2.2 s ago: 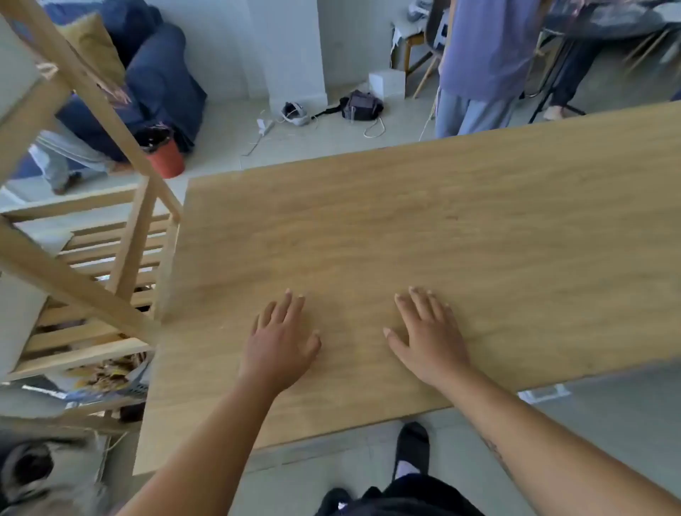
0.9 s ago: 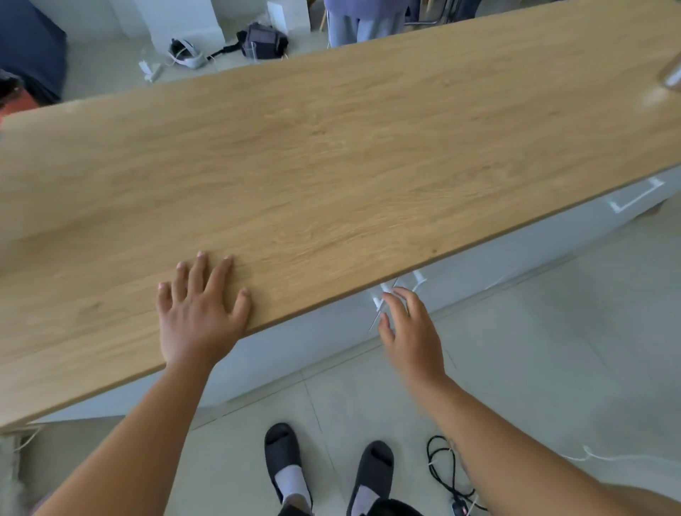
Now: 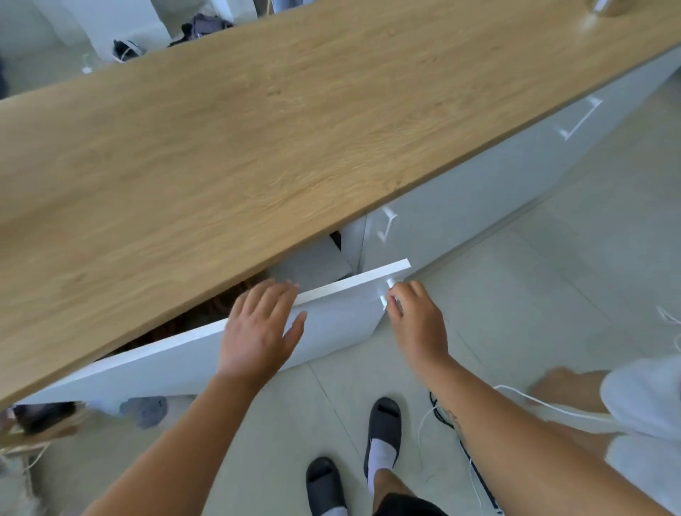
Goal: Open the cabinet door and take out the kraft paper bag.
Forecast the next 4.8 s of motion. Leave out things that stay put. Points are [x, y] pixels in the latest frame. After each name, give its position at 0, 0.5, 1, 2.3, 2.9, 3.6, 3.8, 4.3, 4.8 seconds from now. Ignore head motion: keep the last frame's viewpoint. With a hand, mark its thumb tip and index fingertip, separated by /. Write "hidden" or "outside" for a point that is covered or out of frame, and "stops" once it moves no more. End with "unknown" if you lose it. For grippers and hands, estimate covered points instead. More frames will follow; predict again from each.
white cabinet door: [208, 356] [221, 386] [266, 432] outside outside [86, 485] stops
left hand: [298, 312]/[290, 291] [307, 383]/[305, 372] [298, 473]/[282, 446] outside outside [207, 444]/[164, 424] [200, 419]/[166, 399] [188, 363]/[173, 363] [202, 308]/[200, 324]
right hand: [395, 296]/[398, 304] [415, 366]/[423, 370] [387, 432]/[409, 436] outside outside [255, 370]/[249, 332] [257, 355]/[260, 320] [258, 311]/[273, 297] [265, 268]/[290, 267]

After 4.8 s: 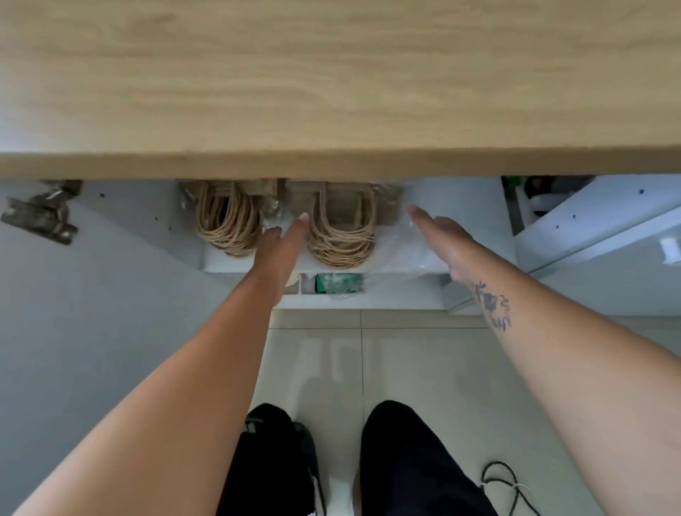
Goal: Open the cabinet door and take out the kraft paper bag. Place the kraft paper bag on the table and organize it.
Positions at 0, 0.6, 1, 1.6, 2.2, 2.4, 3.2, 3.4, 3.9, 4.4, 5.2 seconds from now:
wide kraft bags in plastic wrap: [344, 216] [343, 234] [338, 240] [332, 246] [308, 290] [320, 317] [299, 511] [285, 486] [466, 58] outside outside
left hand: [303, 210]/[287, 229] [332, 225]/[323, 255] [313, 269]/[304, 283] [305, 291]/[303, 301] [259, 356]/[258, 345] [255, 389]/[259, 374] unknown
right hand: [412, 201]/[434, 219] [371, 244]/[374, 259] [374, 281]/[381, 294] [380, 261]/[378, 279] [359, 268]/[361, 279] [374, 291]/[371, 300] outside/[460, 490] unknown

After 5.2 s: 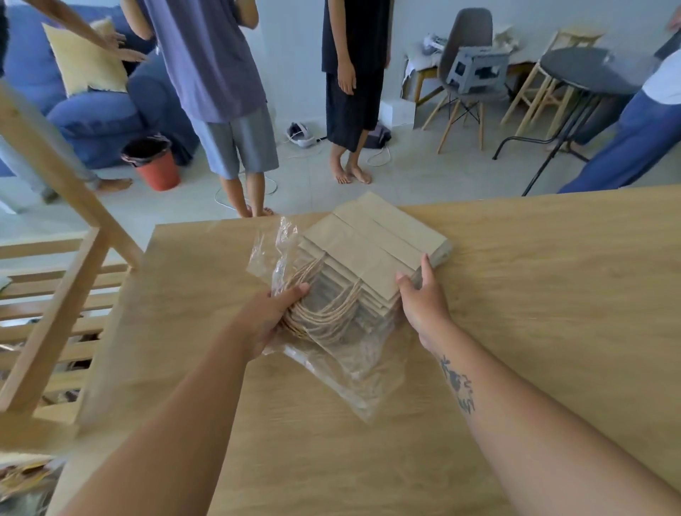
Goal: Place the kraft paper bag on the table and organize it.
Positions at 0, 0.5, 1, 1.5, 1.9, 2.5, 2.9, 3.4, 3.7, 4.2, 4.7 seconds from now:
narrow kraft bags in plastic wrap: outside outside outside outside outside outside [208, 486] outside outside outside outside
left hand: [312, 288]/[308, 297] [270, 318]/[262, 334] outside/[254, 492] outside outside outside outside/[214, 513] outside outside outside outside
right hand: [403, 269]/[427, 249] [394, 300]/[401, 278] [401, 481]/[401, 423] outside outside outside [258, 497]/[272, 480] [255, 486]/[275, 469] outside outside outside

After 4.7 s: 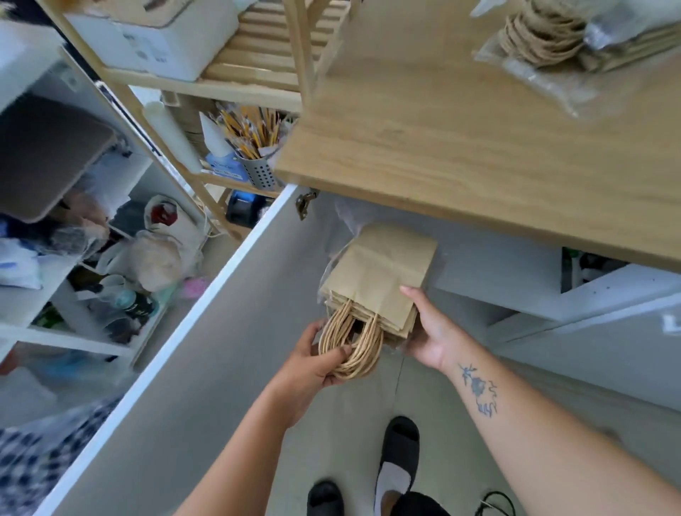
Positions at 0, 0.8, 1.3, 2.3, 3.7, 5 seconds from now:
narrow kraft bags in plastic wrap: [377, 282] [372, 254] [433, 42] outside outside outside
left hand: [351, 354]/[342, 325] [300, 404]/[301, 321] [405, 147]/[386, 133] outside/[393, 11] [366, 31]/[364, 14] outside
right hand: [396, 287]/[385, 301] [415, 270]/[413, 266] [456, 32]/[431, 95] outside [406, 12]/outside outside

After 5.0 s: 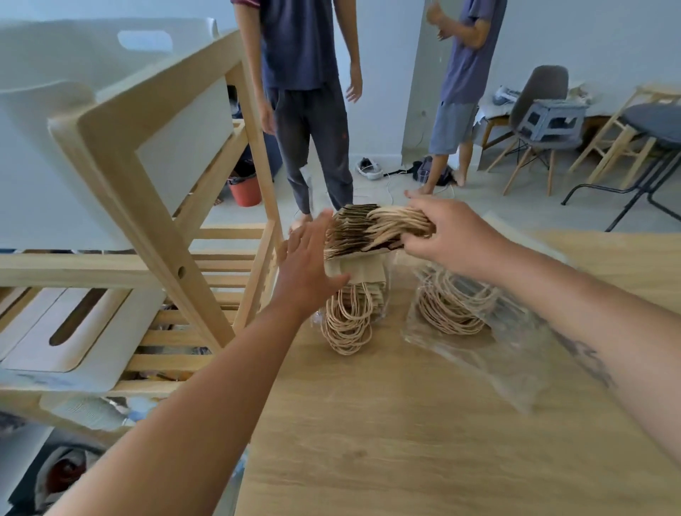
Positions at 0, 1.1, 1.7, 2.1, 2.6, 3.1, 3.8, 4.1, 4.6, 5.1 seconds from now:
loose stack of kraft paper bags: [364, 231] [438, 369] [398, 405] [364, 463] [408, 479] [464, 490] [494, 493] [490, 493] [494, 488] [498, 488]
left hand: [353, 273]/[325, 208] [428, 394]/[408, 357] [398, 404]/[370, 361] [373, 437]/[332, 361] [419, 450]/[382, 391] [417, 443]/[385, 394] [454, 454]/[393, 398] [443, 455]/[391, 395] [457, 457]/[412, 400] [458, 457]/[413, 400]
right hand: [400, 236]/[404, 230] [462, 381]/[444, 287] [419, 373]/[440, 302] [399, 409]/[428, 382] [470, 428]/[471, 410] [514, 484]/[510, 425] [530, 476]/[538, 417] [499, 501]/[505, 429] [514, 487]/[518, 421] [515, 486]/[519, 421]

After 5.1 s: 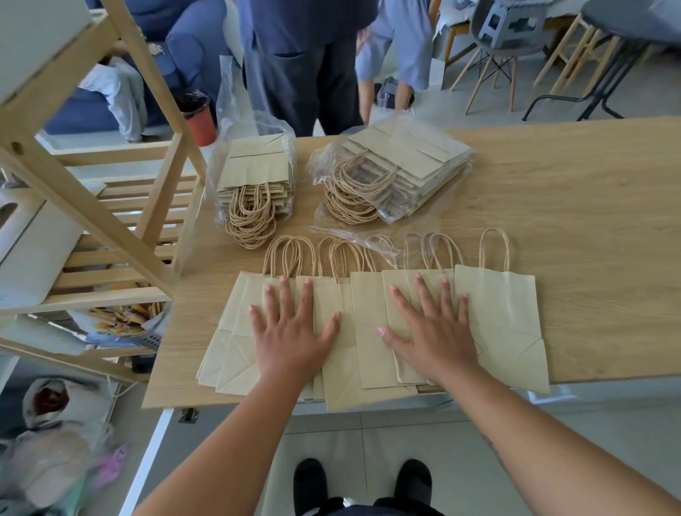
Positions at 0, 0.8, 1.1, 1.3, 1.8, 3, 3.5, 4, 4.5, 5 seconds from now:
loose stack of kraft paper bags: [370, 332] [366, 329] [347, 338] [329, 338] [316, 332] [299, 253] [295, 245] [306, 243] stops
left hand: [336, 312]/[305, 276] [286, 304]/[236, 291] [321, 294]/[264, 301] [321, 300]/[276, 309] [306, 295]/[293, 302] [294, 263]/[241, 179] [283, 246]/[227, 180] [285, 233]/[257, 178] [280, 230]/[267, 193] [288, 228]/[259, 202]
right hand: [382, 327]/[396, 283] [448, 333]/[459, 300] [377, 350]/[383, 308] [344, 352]/[351, 307] [339, 313]/[356, 279] [315, 256]/[329, 178] [310, 245]/[315, 184] [319, 235]/[318, 186] [321, 228]/[326, 194] [320, 224]/[355, 182]

